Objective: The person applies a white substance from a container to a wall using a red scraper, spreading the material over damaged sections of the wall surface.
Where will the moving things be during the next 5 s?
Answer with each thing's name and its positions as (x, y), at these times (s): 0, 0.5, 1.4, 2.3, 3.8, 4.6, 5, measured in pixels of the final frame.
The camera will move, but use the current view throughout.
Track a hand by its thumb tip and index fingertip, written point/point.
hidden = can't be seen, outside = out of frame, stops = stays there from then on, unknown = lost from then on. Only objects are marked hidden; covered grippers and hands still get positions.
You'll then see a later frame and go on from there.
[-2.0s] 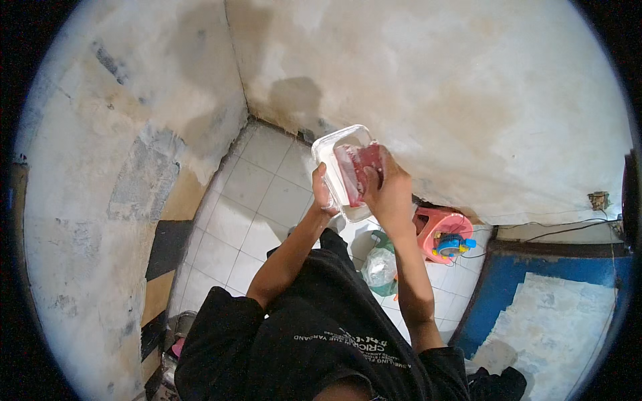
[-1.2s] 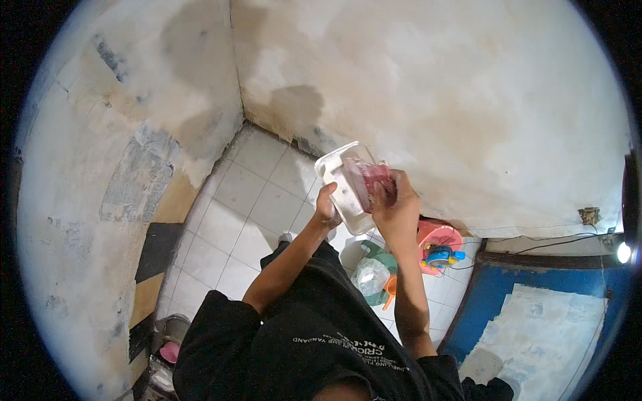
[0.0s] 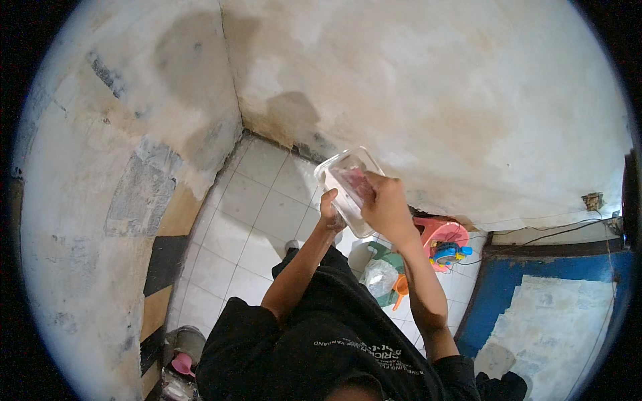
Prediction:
red scraper: (354, 183) (349, 189) (354, 184) (364, 195) (371, 186) stops
left hand: (334, 191)/(350, 169) (326, 185)/(347, 168) (324, 181)/(348, 166) (328, 182)/(353, 168) (333, 183)/(357, 170) (336, 184)/(361, 173) (337, 183)/(364, 171)
right hand: (369, 190)/(363, 182) (362, 186)/(362, 183) (359, 184)/(362, 180) (382, 197)/(381, 194) (385, 185)/(386, 169) (384, 192)/(384, 176) (381, 192)/(380, 176)

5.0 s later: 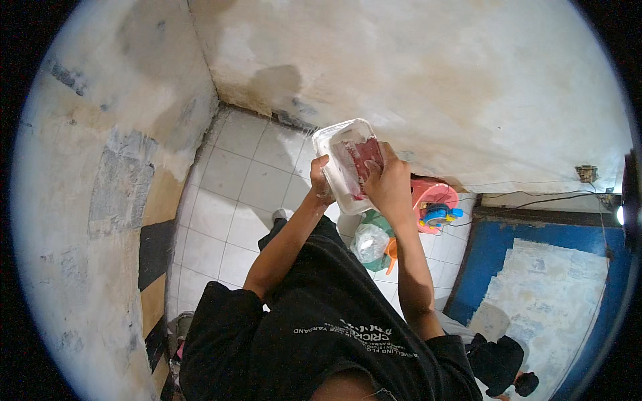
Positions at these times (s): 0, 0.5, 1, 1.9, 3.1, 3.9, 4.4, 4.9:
white plastic container: (346, 165) (345, 169) (346, 169) (341, 178) (335, 171) (318, 128) (275, 143) (239, 158)
red scraper: (361, 161) (359, 159) (353, 169) (353, 178) (361, 169) (339, 133) (337, 113) (338, 110)
left hand: (325, 155)/(352, 139) (322, 151)/(350, 138) (322, 149)/(351, 145) (327, 154)/(349, 158) (313, 149)/(341, 144) (296, 113)/(317, 113) (250, 129)/(268, 128) (218, 145)/(239, 141)
right hand: (375, 163)/(372, 146) (368, 161)/(369, 147) (362, 168)/(365, 156) (363, 175)/(359, 164) (376, 178)/(369, 172) (356, 138)/(345, 131) (346, 120)/(341, 114) (343, 109)/(341, 102)

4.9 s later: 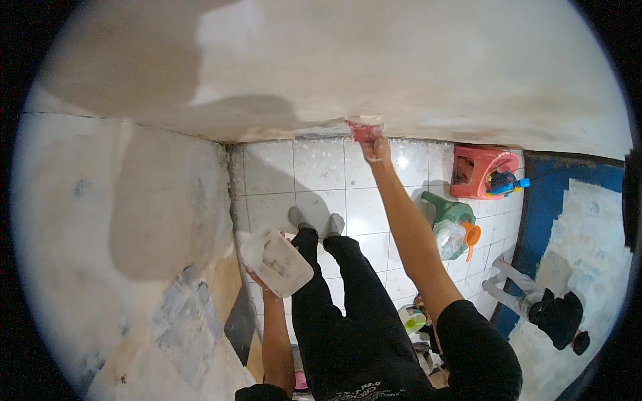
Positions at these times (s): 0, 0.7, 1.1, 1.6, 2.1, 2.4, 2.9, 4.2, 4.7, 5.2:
white plastic container: (278, 262) (302, 262) (298, 268) (305, 266) (307, 264) (308, 263) (306, 265) (305, 260) (312, 251) (311, 255)
red scraper: (365, 129) (372, 107) (362, 121) (370, 119) (378, 120) (386, 111) (404, 129) (400, 147) (398, 134) (405, 126)
left hand: (247, 262)/(265, 237) (272, 267)/(295, 239) (268, 275)/(291, 243) (274, 273)/(297, 243) unknown
right hand: (372, 126)/(365, 116) (383, 109)/(376, 106) (372, 110)/(364, 107) (379, 117)/(367, 115) (380, 115)/(375, 111) (394, 104)/(382, 102) (419, 129)/(411, 124) (412, 142)/(398, 138) (410, 128)/(398, 127) (414, 127)/(406, 123)

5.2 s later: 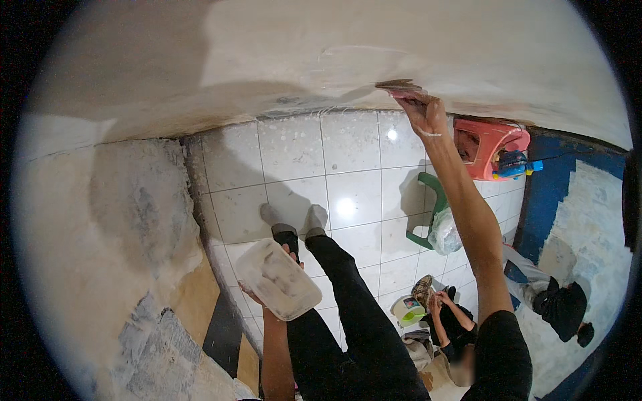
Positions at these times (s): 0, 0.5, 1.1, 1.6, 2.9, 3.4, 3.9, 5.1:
white plastic container: (279, 279) (279, 281) (267, 283) hidden (263, 293) (262, 294) (262, 295) (268, 290)
red scraper: (401, 91) (418, 77) (373, 95) (377, 88) (340, 102) (334, 92) (324, 75) (358, 86)
left hand: (239, 286)/(270, 246) (241, 289)/(270, 248) (231, 290)/(258, 252) unknown
right hand: (415, 93)/(403, 87) (450, 81)/(422, 69) (386, 84)/(370, 84) (393, 82)/(376, 79) (352, 94)/(338, 88) (346, 91)/(332, 84) (336, 86)/(324, 74) (383, 87)/(367, 79)

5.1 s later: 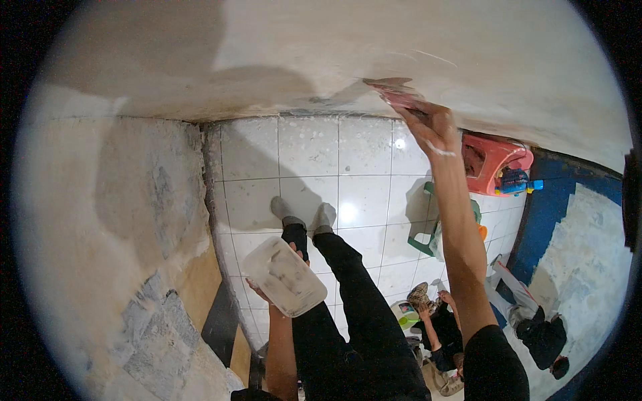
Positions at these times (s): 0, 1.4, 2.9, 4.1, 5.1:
red scraper: (394, 94) (361, 127) (406, 98) (432, 116) (466, 104)
left hand: (247, 281)/(277, 246) (252, 278)/(284, 244) (254, 273)/(286, 237) (253, 278)/(284, 242) (258, 278)/(290, 243)
right hand: (416, 99)/(402, 90) (372, 120)/(360, 113) (426, 104)/(411, 96) (444, 111)/(429, 108) (488, 112)/(473, 99)

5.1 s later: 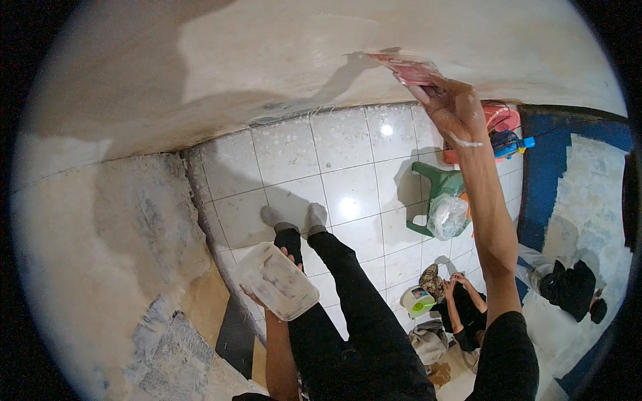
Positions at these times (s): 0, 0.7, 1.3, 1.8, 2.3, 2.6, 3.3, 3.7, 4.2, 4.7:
white plastic container: (277, 281) (290, 285) (288, 272) (278, 262) (275, 261) (278, 269) (202, 293) (196, 298) (174, 307) (196, 336)
red scraper: (409, 71) (385, 173) (361, 151) (369, 108) (347, 120) (342, 124) (292, 112) (295, 136) (224, 143) (279, 97)
left hand: (242, 287)/(270, 249) (250, 288)/(280, 243) (258, 242)/(294, 219) (250, 238)/(281, 217) (247, 238)/(275, 215) (240, 254)/(272, 217) (167, 269)/(198, 239) (166, 275)/(189, 249) (141, 289)/(168, 258) (162, 319)/(182, 282)
right hand: (436, 74)/(417, 65) (395, 186)/(390, 176) (370, 153)/(366, 148) (361, 109)/(356, 108) (344, 134)/(341, 130) (337, 124)/(331, 126) (274, 135)/(280, 121) (289, 137)/(283, 140) (214, 170)/(210, 161) (251, 112)/(242, 120)

